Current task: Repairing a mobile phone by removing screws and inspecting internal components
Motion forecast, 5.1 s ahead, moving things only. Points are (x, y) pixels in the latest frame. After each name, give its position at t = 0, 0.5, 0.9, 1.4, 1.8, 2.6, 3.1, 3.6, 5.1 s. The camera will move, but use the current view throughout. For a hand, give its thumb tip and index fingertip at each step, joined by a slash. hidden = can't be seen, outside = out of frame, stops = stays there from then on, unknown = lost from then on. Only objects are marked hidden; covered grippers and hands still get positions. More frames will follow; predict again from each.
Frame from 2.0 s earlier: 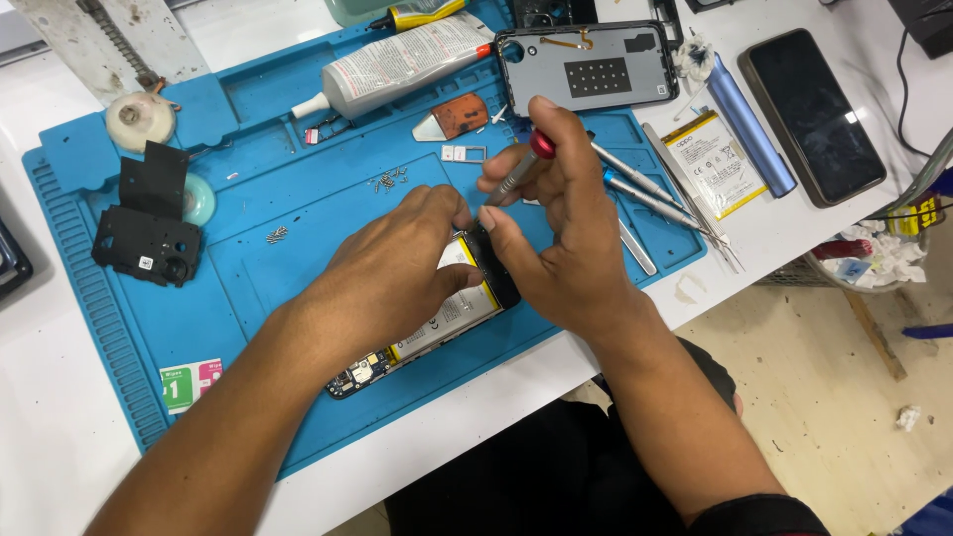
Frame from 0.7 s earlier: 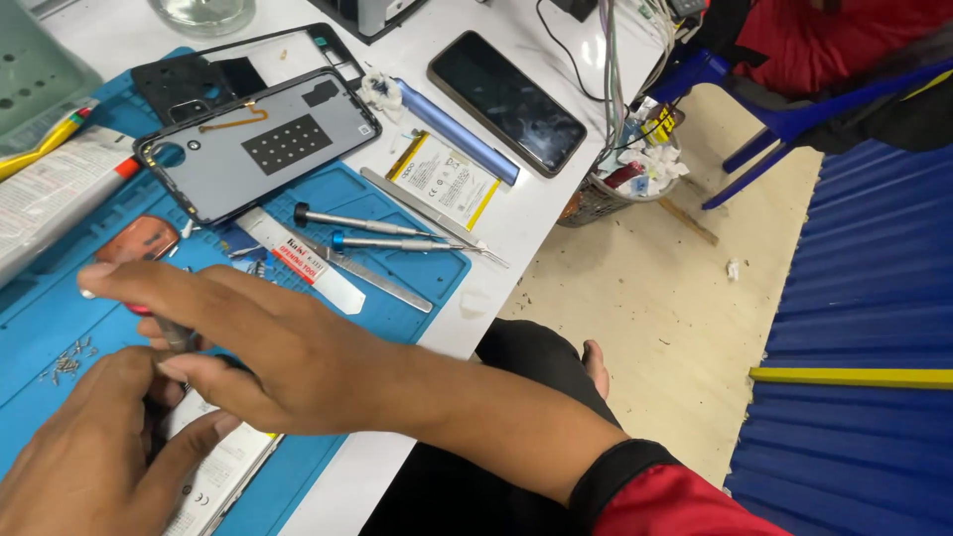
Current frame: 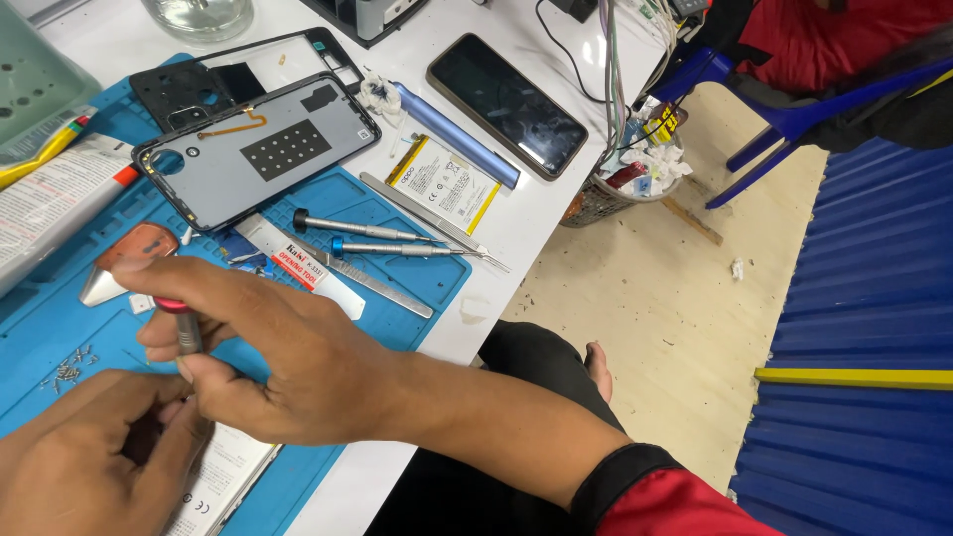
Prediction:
red-capped precision screwdriver: (188, 332) (190, 327) (193, 325) (195, 323) (197, 322) (197, 318) (204, 311) (212, 306) (216, 300)
opened phone with exposed battery: (223, 476) (224, 480) (227, 480) (231, 478) (234, 477) (221, 486) (217, 487) (215, 489) (179, 484)
left hand: (197, 399)/(197, 399) (189, 386)/(173, 383) (194, 376)/(169, 376) (196, 375)/(164, 376) (190, 378)/(165, 385) (210, 371)/(178, 408) (208, 387)/(177, 394) (212, 372)/(194, 398) outside
right hand: (207, 356)/(139, 283) (200, 350)/(151, 269) (203, 353)/(154, 266) (204, 351)/(151, 262) (208, 354)/(155, 262) (201, 357)/(159, 254) (201, 349)/(183, 234) (202, 341)/(212, 218) (218, 321)/(211, 220)

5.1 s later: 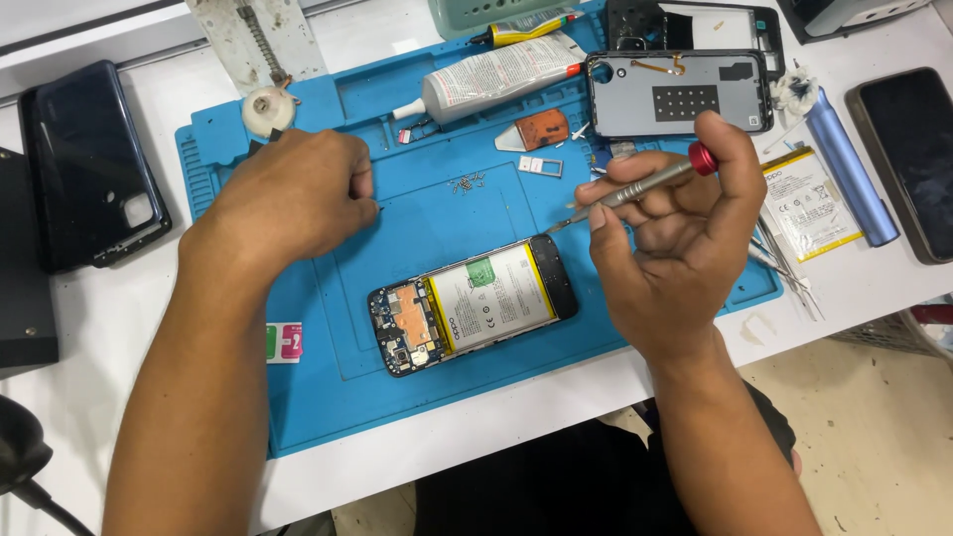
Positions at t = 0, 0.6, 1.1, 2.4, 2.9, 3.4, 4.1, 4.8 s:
red-capped precision screwdriver: (633, 189) (634, 188) (634, 187) (625, 198) (626, 193) (624, 195) (701, 173) (651, 235)
opened phone with exposed battery: (472, 305) (472, 305) (472, 305) (472, 305) (472, 305) (488, 296) (541, 282) (513, 291)
right hand: (605, 205)/(705, 127) (603, 206)/(703, 126) (604, 205)/(703, 127) (594, 216)/(668, 135) (598, 218)/(655, 129) (595, 221)/(656, 128) (692, 181)/(844, 107) (659, 260)/(646, 211)

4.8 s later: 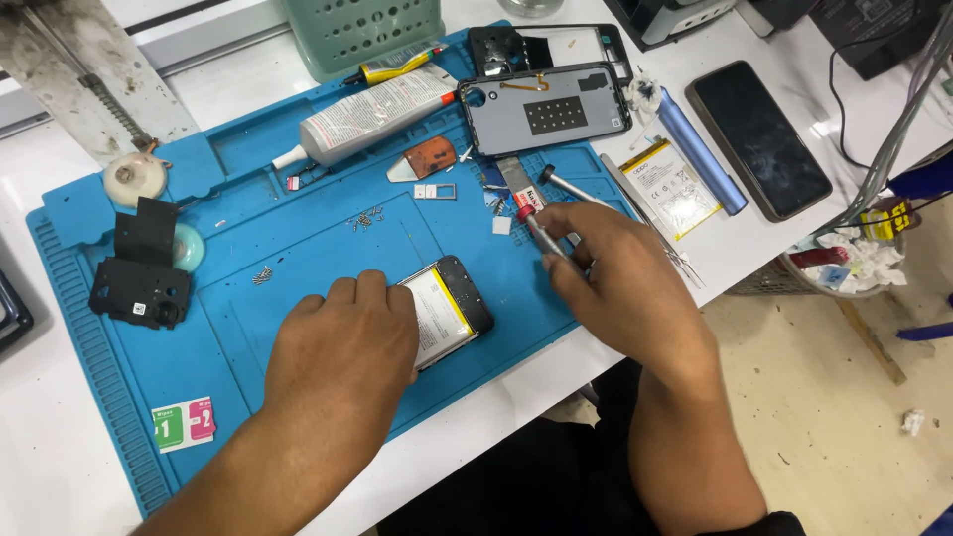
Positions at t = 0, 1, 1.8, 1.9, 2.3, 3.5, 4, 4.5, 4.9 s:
opened phone with exposed battery: (424, 320) (421, 322) (406, 335) (412, 337) (421, 335) (419, 344) (415, 332) (394, 331) (395, 326)
narrow black speaker cover: (466, 293) (466, 293) (457, 258) (452, 258) hidden hidden (486, 248) (407, 198) (365, 209)
left hand: (404, 368)/(387, 320) (414, 368)/(394, 297) (413, 362)/(393, 292) (414, 358)/(393, 290) (417, 367)/(400, 309) (418, 367)/(391, 298) (417, 361)/(390, 301) (422, 358)/(405, 305) (424, 332)/(412, 293)
right hand: (557, 264)/(537, 221) (525, 268)/(531, 224) (442, 268)/(450, 248) (447, 262)/(456, 244) (435, 274)/(462, 264) (439, 259)/(442, 260) (478, 255)/(474, 242) (398, 196)/(382, 184) (288, 229)/(306, 242)

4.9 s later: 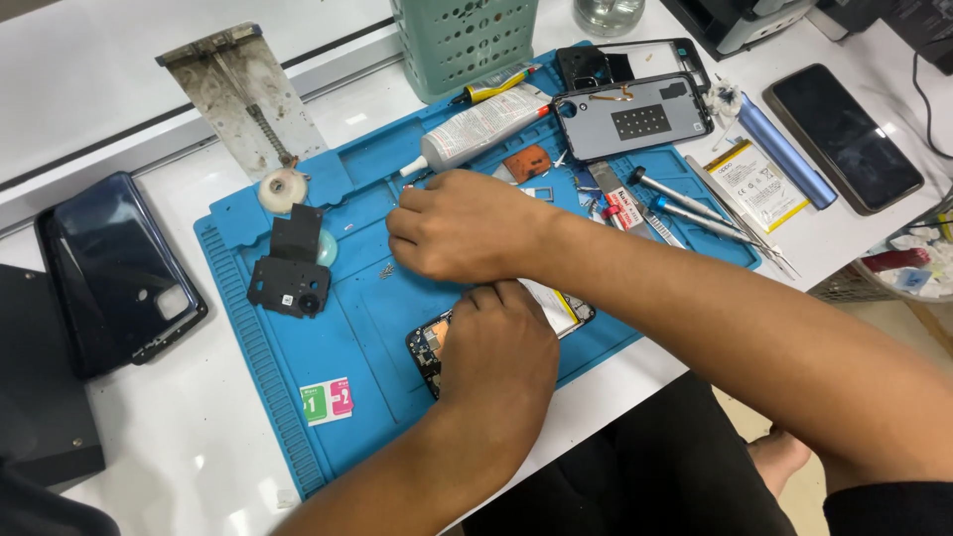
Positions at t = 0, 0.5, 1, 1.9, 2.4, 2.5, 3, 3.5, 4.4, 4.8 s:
opened phone with exposed battery: (514, 310) (541, 305) (545, 308) (548, 313) (550, 316) (552, 316) (558, 318) (593, 336) (621, 348) (587, 350)
narrow black speaker cover: (475, 208) (428, 221) stops
left hand: (520, 323)/(506, 288) (522, 341)/(514, 289) (525, 345)/(509, 284) (511, 340)/(519, 284) (512, 352)/(517, 281) (512, 354)/(516, 282) (572, 379)/(535, 253) (616, 354)/(584, 292) (598, 325)/(624, 314) (656, 391)/(559, 371)
right hand: (407, 229)/(422, 240) (578, 200)/(576, 190) (625, 260)/(609, 234) (603, 309)/(606, 262) (600, 299)/(599, 278) (600, 300)/(598, 278) (611, 324)/(622, 282) (672, 405)/(684, 319) (661, 411)/(646, 336) (706, 410)/(694, 305)

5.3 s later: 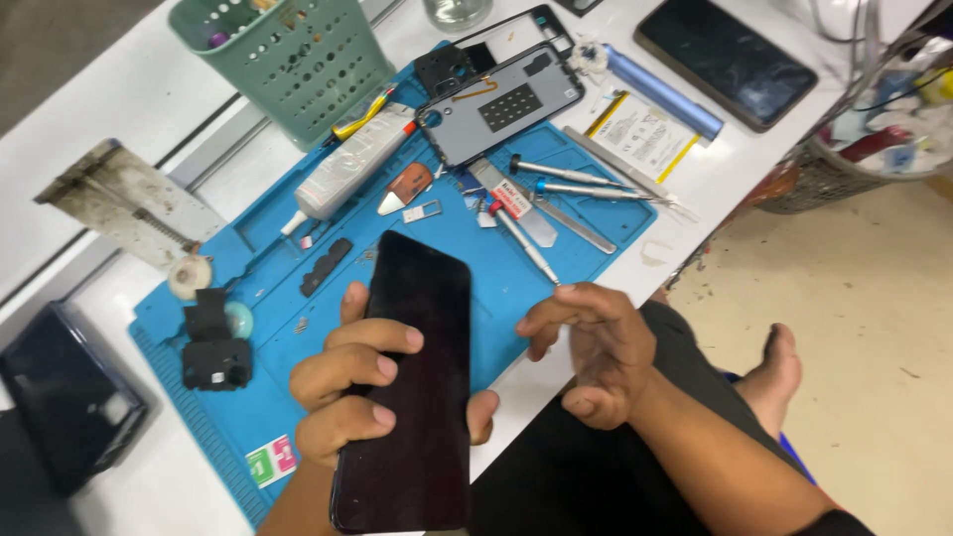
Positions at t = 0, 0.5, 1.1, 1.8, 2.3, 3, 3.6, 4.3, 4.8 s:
opened phone with exposed battery: (410, 384) (438, 301) (487, 271) (416, 338) (381, 320) (391, 317) (391, 320) (401, 312) (411, 306)
left hand: (491, 407)/(377, 422) (518, 352)/(528, 315) (484, 321)/(449, 270) (456, 353)/(480, 255) (405, 328)/(411, 255) (402, 322)/(423, 266) (401, 321)/(423, 264) (421, 315)/(438, 257) (431, 310)/(446, 256)
right hand: (575, 403)/(565, 290) (506, 371)/(517, 346) (542, 309)/(545, 320) (458, 360)/(449, 355) (449, 402)/(440, 351) (533, 466)/(512, 437) (613, 396)/(599, 383) (415, 198)/(389, 170) unknown

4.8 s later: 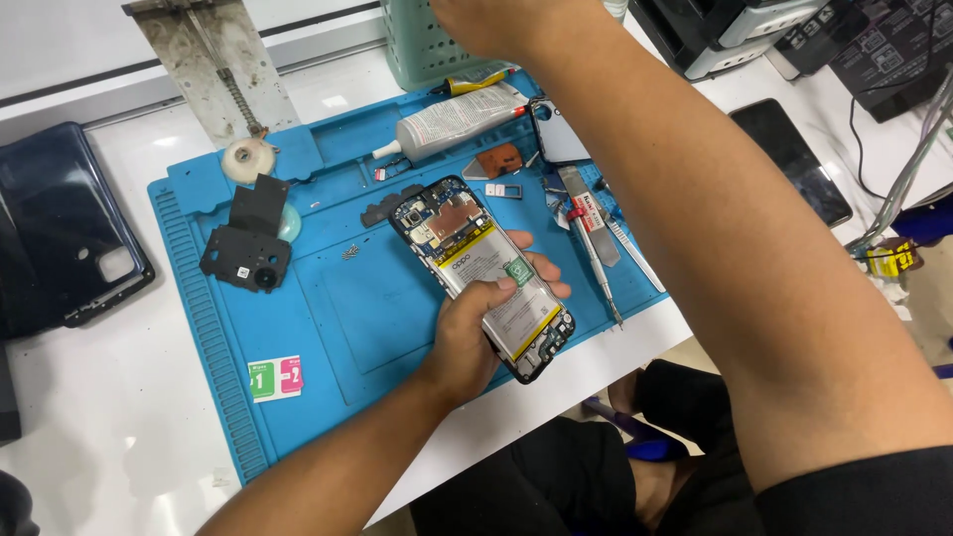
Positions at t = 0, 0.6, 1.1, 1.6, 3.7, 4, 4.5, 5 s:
wooden-handled cleaning brush: hidden (674, 135) (707, 215) (691, 194) hidden hidden hidden hidden

